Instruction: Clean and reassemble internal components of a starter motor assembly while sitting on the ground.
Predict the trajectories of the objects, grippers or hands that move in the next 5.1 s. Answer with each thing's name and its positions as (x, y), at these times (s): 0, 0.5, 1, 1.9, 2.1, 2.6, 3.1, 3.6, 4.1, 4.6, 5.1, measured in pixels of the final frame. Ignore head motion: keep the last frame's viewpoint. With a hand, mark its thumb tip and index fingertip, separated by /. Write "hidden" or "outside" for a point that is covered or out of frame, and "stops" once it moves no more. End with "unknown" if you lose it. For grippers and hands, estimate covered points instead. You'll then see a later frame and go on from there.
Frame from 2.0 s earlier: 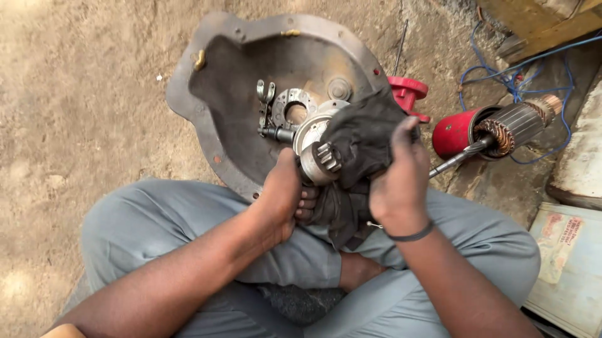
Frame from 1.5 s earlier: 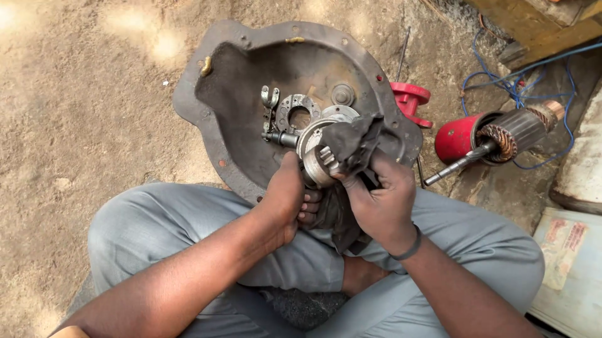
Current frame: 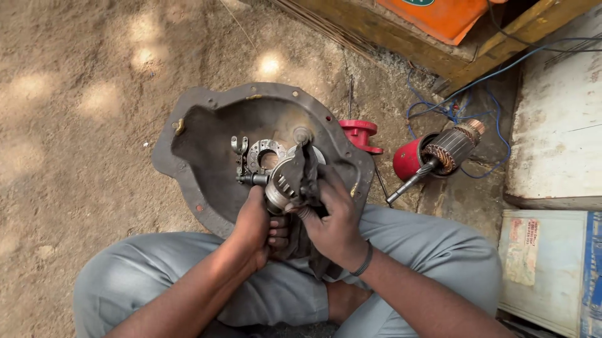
dark cloth rag: (304, 207) (301, 211) (304, 210) (309, 207) (306, 206) (304, 213) (305, 222) (303, 222) (307, 220) (309, 221) (301, 224)
left hand: (265, 189)/(284, 209) (263, 191)/(284, 211) (265, 190)/(280, 218) (265, 187)/(279, 222) (267, 189)/(284, 218) (265, 189)/(285, 214) (269, 191)/(287, 214) (267, 187)/(284, 212) (270, 191)/(288, 214) stops
right hand: (288, 206)/(298, 183) (289, 208)/(303, 178) (287, 212)/(300, 194) (289, 213)/(306, 187) (291, 211)/(299, 190) (287, 213)/(298, 180) (297, 209)/(306, 193) (298, 205)/(303, 181) (301, 207)/(308, 187) (300, 207)/(306, 190) (296, 205)/(297, 182)

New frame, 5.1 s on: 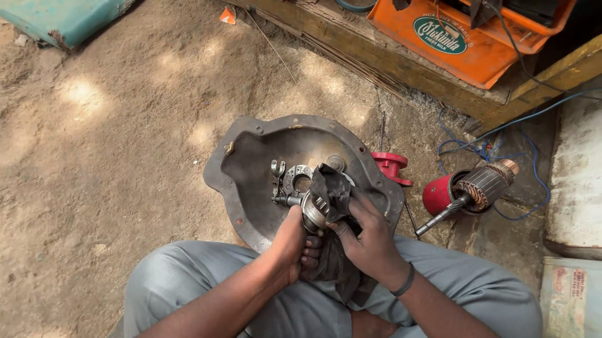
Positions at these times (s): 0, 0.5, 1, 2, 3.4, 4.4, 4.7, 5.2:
metal starter drive pinion gear: (315, 211) (313, 205) (321, 209) (330, 205) (321, 216) (306, 210) (293, 195) (296, 241)
dark cloth rag: (333, 239) (332, 232) (332, 237) (337, 244) (347, 244) (337, 256) (332, 246) (350, 246)
left hand: (303, 208)/(316, 233) (291, 201)/(313, 228) (303, 199)/(322, 227) (306, 195)/(329, 226) (292, 193)/(303, 207) (281, 190)/(302, 189) (267, 176)/(297, 181) (292, 194)/(315, 231)
right hand: (329, 221)/(332, 199) (331, 223)/(334, 198) (332, 221)/(335, 200) (330, 223)/(346, 208) (346, 225)/(348, 211) (348, 219)/(328, 213) (356, 215)/(343, 202) (379, 229)/(380, 227)

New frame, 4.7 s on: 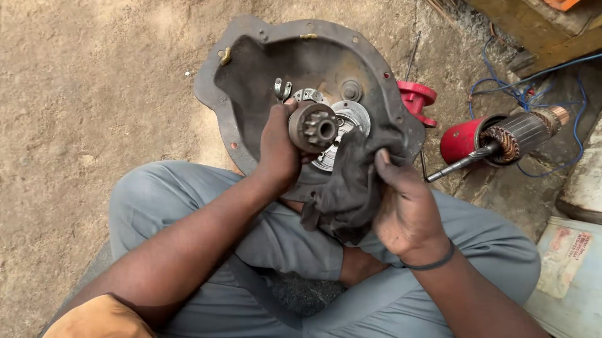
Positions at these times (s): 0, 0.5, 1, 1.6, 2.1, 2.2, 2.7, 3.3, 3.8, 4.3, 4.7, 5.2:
metal starter drive pinion gear: (312, 128) (315, 175) (303, 188) (318, 171) (320, 168) (321, 168) (324, 165) (327, 150) (332, 152) stops
dark cloth rag: (352, 186) (373, 188) (362, 197) (359, 196) (362, 195) (362, 197) (366, 196) (360, 203) (349, 203) (353, 203) (346, 206) (348, 206)
left hand: (284, 101)/(319, 112) (316, 121)/(337, 166) (321, 131)/(333, 186) (317, 128)/(336, 163) (316, 127)/(333, 155) (316, 127)/(334, 155) (318, 126)/(336, 151) (318, 115)/(338, 134) (321, 117)/(342, 132) (323, 120)/(343, 135) (316, 118)/(335, 133) (320, 120)/(336, 137)
right hand: (384, 154)/(370, 139) (409, 172)/(411, 169) (374, 171)/(378, 168) (375, 160)/(366, 163) (394, 152)/(395, 140) (391, 158)/(398, 152) (402, 150)/(408, 138) (370, 187)/(384, 180) (350, 203)/(358, 168) (360, 176)/(379, 155) (345, 186)/(355, 165) (355, 177)/(354, 167)

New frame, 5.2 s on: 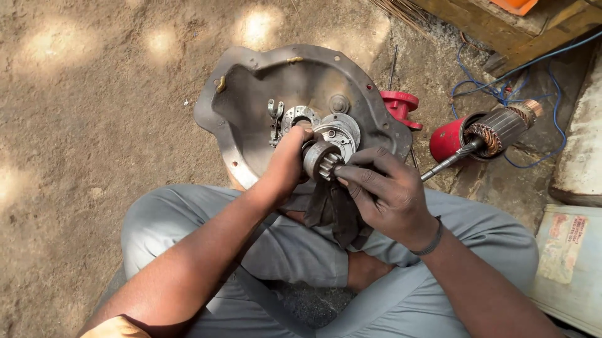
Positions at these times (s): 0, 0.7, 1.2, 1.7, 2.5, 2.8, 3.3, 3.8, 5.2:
metal starter drive pinion gear: (323, 161) (323, 157) (325, 156) (323, 158) (320, 155) (318, 153) (321, 165) (325, 156) (328, 148)
dark cloth rag: (338, 208) (337, 209) (342, 206) (338, 221) (334, 223) (332, 224) (343, 220) (329, 228) (349, 211)
left hand: (306, 128)/(323, 143) (305, 133)/(311, 137) (303, 123)/(305, 140) (302, 126)/(305, 141) (298, 133)/(304, 137) (299, 143)/(305, 136) (296, 134)/(306, 149) (297, 134)/(309, 139) (347, 157)/(338, 128)
right hand: (342, 180)/(339, 170) (343, 178)/(344, 166) (346, 168)/(343, 168) (342, 179)/(349, 164) (335, 177)/(345, 165) (339, 174)/(341, 160) (350, 168)/(344, 157) (337, 187)/(343, 165) (365, 164)/(370, 151)

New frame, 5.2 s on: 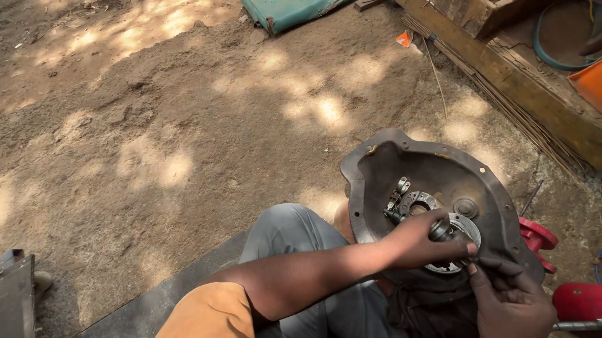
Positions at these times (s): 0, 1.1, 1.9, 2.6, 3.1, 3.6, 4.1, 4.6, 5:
metal starter drive pinion gear: (446, 235) (456, 249) (458, 238) (470, 260) (488, 266) (463, 243) (466, 243) (443, 264) (444, 264)
dark cloth rag: (437, 302) (445, 298) (444, 302) (459, 301) (469, 310) (479, 299) (477, 296) (482, 300) (478, 301)
left hand: (468, 251)/(458, 223) (448, 279)/(481, 250) (467, 266)/(469, 237) (454, 285)/(493, 257) (458, 280)/(511, 259) (469, 249)/(494, 241) (464, 227)/(475, 222) (473, 226)/(470, 252) (474, 221)/(474, 254)
right hand: (474, 267)/(484, 258) (489, 262)/(480, 250) (484, 265)/(493, 260) (496, 269)/(502, 248) (515, 263)/(492, 253) (537, 268)/(537, 255) (517, 277)/(537, 270) (504, 277)/(538, 284) (504, 280)/(530, 289)

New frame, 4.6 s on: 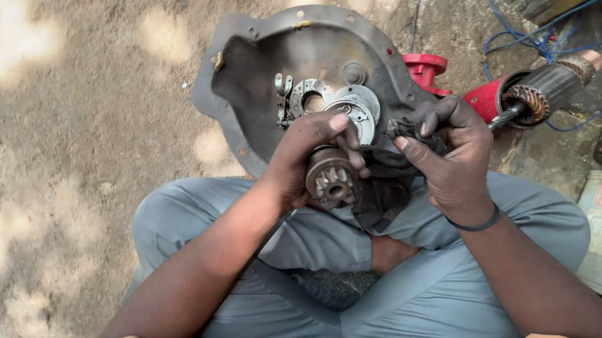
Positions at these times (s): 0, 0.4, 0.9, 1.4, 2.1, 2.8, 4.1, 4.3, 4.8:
metal starter drive pinion gear: (331, 177) (331, 176) (343, 161) (324, 155) (319, 146) (318, 131) (357, 150) (362, 160) (360, 156)
dark cloth rag: (388, 178) (385, 181) (362, 213) (337, 213) (357, 194) (357, 186) (363, 207) (364, 210) (368, 204)
left hand: (335, 118)/(351, 145) (333, 111)/(355, 144) (339, 111)/(357, 134) (315, 119)/(328, 128) (339, 144)/(320, 131) (331, 154)/(312, 98) (377, 180)/(365, 114) (378, 196)/(372, 131) (366, 188)/(368, 115)
right hand: (397, 143)/(426, 132) (398, 146)/(422, 140) (367, 172)/(368, 150) (335, 164)/(332, 153) (363, 145)/(371, 134) (362, 127)/(357, 117) (384, 152)/(378, 121) (391, 173)/(381, 136) (389, 122)/(366, 136)

